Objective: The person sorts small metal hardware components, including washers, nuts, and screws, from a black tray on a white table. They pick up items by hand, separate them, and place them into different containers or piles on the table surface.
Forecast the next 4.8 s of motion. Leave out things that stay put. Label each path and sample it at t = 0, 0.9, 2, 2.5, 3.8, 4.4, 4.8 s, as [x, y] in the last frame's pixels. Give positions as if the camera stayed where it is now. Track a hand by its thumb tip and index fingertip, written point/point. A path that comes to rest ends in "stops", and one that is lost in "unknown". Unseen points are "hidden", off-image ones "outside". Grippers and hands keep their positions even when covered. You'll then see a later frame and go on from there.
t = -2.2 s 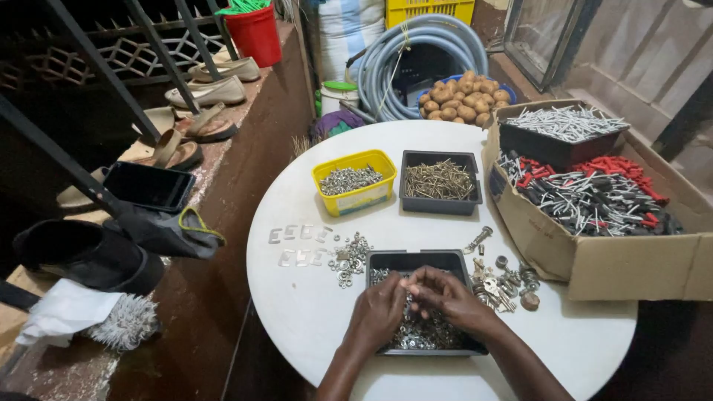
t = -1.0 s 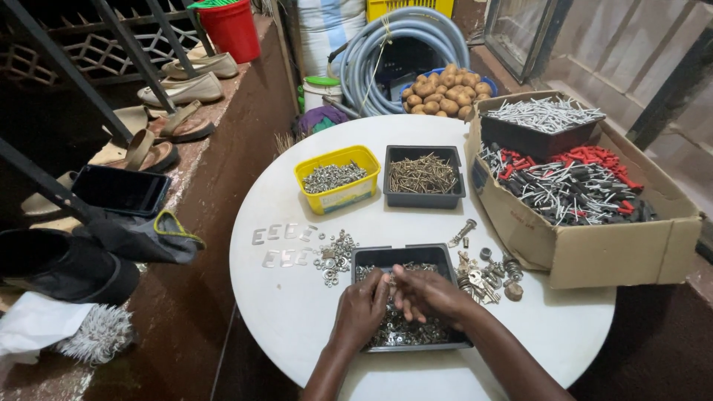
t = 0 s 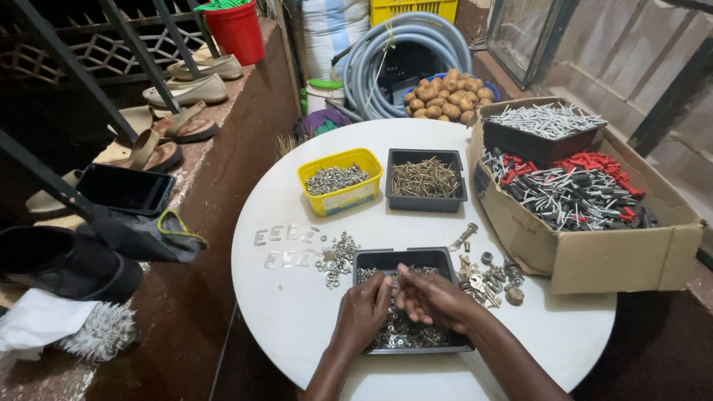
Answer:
small silver screw: [390, 281] [388, 281] [384, 277] [384, 276] [378, 272] [327, 238] hidden
small silver nut: [396, 282] [393, 282] [389, 278] [389, 277] [389, 273] [354, 236] hidden
left hand: [389, 282]/[390, 291] [387, 282]/[389, 289] [382, 279]/[386, 287] [380, 277]/[382, 287] [376, 273]/[383, 284] [331, 238]/[332, 238] [320, 186]/[321, 185]
right hand: [402, 268]/[395, 295] [395, 284]/[393, 291] [393, 278]/[389, 287] [398, 267]/[387, 288] [391, 267]/[395, 281] [362, 239]/[357, 236] [416, 230]/[411, 226]

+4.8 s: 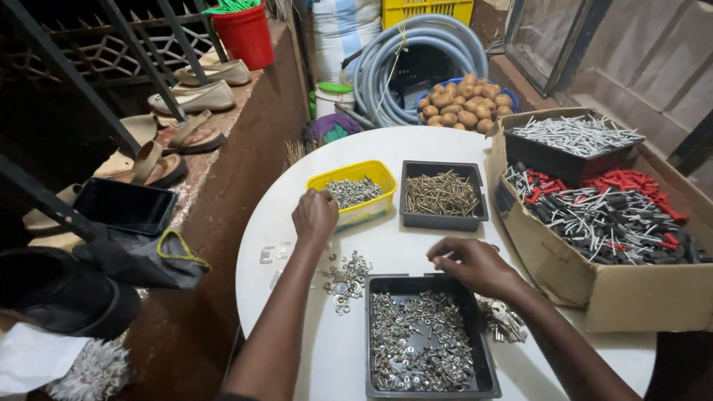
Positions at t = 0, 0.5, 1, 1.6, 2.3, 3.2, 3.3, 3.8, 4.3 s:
left hand: [332, 203]/[332, 202] [372, 267]/[367, 256] [367, 311]/[364, 276] [410, 322]/[412, 307] [420, 322]/[415, 317] [413, 319]/[409, 324] stops
right hand: [437, 260]/[431, 255] [403, 308]/[404, 304] [425, 310]/[419, 293] [419, 313]/[418, 310] [419, 307]/[419, 323] [419, 322]/[415, 326] [420, 321]/[419, 321] [417, 313]/[418, 328] [413, 308]/[419, 329]

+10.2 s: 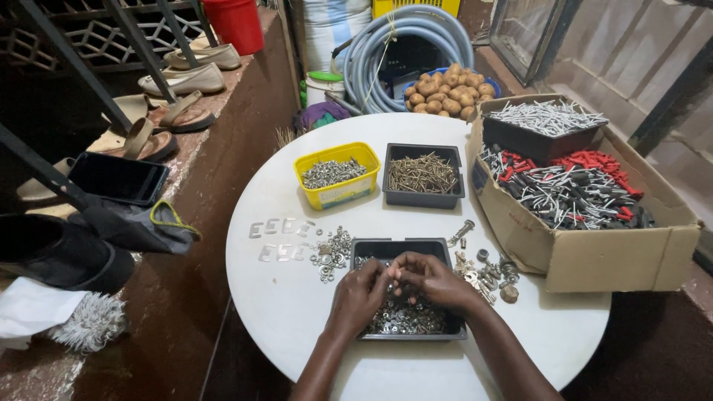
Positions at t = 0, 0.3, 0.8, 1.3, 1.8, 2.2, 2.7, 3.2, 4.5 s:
small silver screw: [391, 271] [390, 271] [388, 269] [385, 266] [387, 269] [386, 266] [387, 269] [386, 266] [359, 257]
small silver nut: [396, 272] [395, 272] [392, 271] [389, 267] [391, 272] [391, 267] [391, 273] [390, 267] [383, 231]
left hand: [390, 271]/[386, 278] [391, 272]/[384, 283] [383, 269]/[383, 275] [381, 269]/[383, 275] [386, 269]/[383, 278] [384, 269]/[384, 278] [386, 269]/[384, 278] [384, 268]/[384, 277] [357, 253]/[365, 263]
right hand: [395, 273]/[391, 277] [395, 275]/[391, 274] [391, 273]/[387, 283] [392, 269]/[386, 279] [392, 276]/[388, 278] [392, 267]/[388, 280] [392, 278]/[393, 279] [395, 270]/[386, 277] [381, 234]/[380, 232]

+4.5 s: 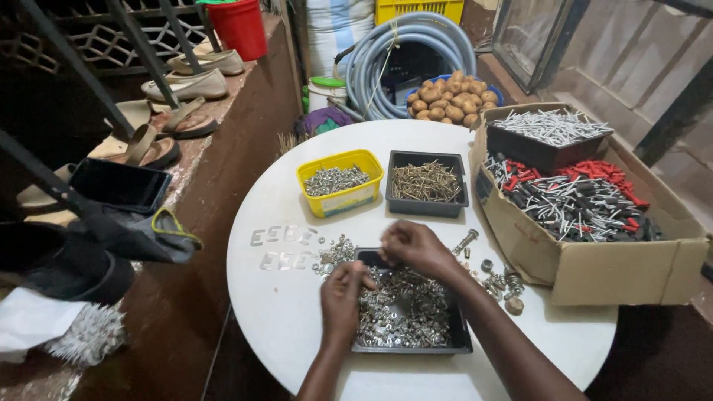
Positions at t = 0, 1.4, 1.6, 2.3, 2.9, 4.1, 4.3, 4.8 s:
left hand: [358, 265]/[367, 275] [379, 272]/[382, 263] [383, 289]/[385, 287] [375, 285]/[380, 279] [388, 299]/[391, 297] [406, 283]/[405, 274] [403, 280]/[403, 274] [407, 279]/[405, 289]
right hand: [383, 245]/[382, 243] [412, 288]/[412, 283] [407, 295]/[412, 287] [410, 290]/[411, 277] [408, 284]/[413, 280] [406, 284]/[403, 277] [408, 276]/[400, 276] [410, 282]/[407, 283]

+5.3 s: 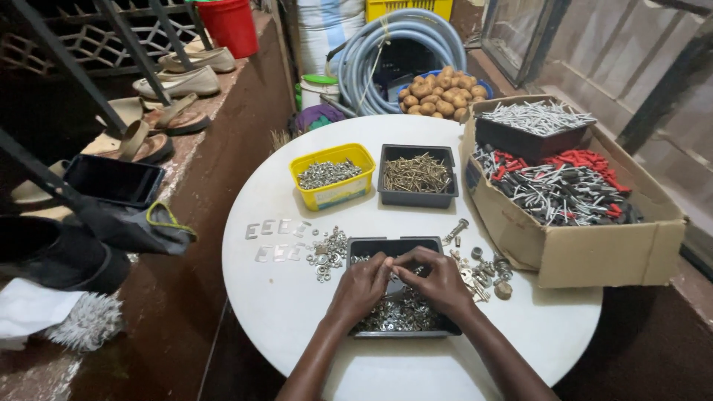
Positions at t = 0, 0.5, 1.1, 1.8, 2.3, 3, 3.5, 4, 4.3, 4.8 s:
left hand: [391, 259]/[386, 280] [389, 264]/[389, 276] [390, 262]/[386, 274] [391, 271]/[392, 262] stops
right hand: [394, 271]/[393, 262] [393, 275]/[393, 267] [392, 266]/[392, 264] [396, 265]/[392, 267] [394, 263]/[390, 273] [400, 255]/[389, 273] [397, 261]/[393, 270] [396, 262]/[390, 273] [396, 266]/[391, 272] [402, 258]/[397, 269]

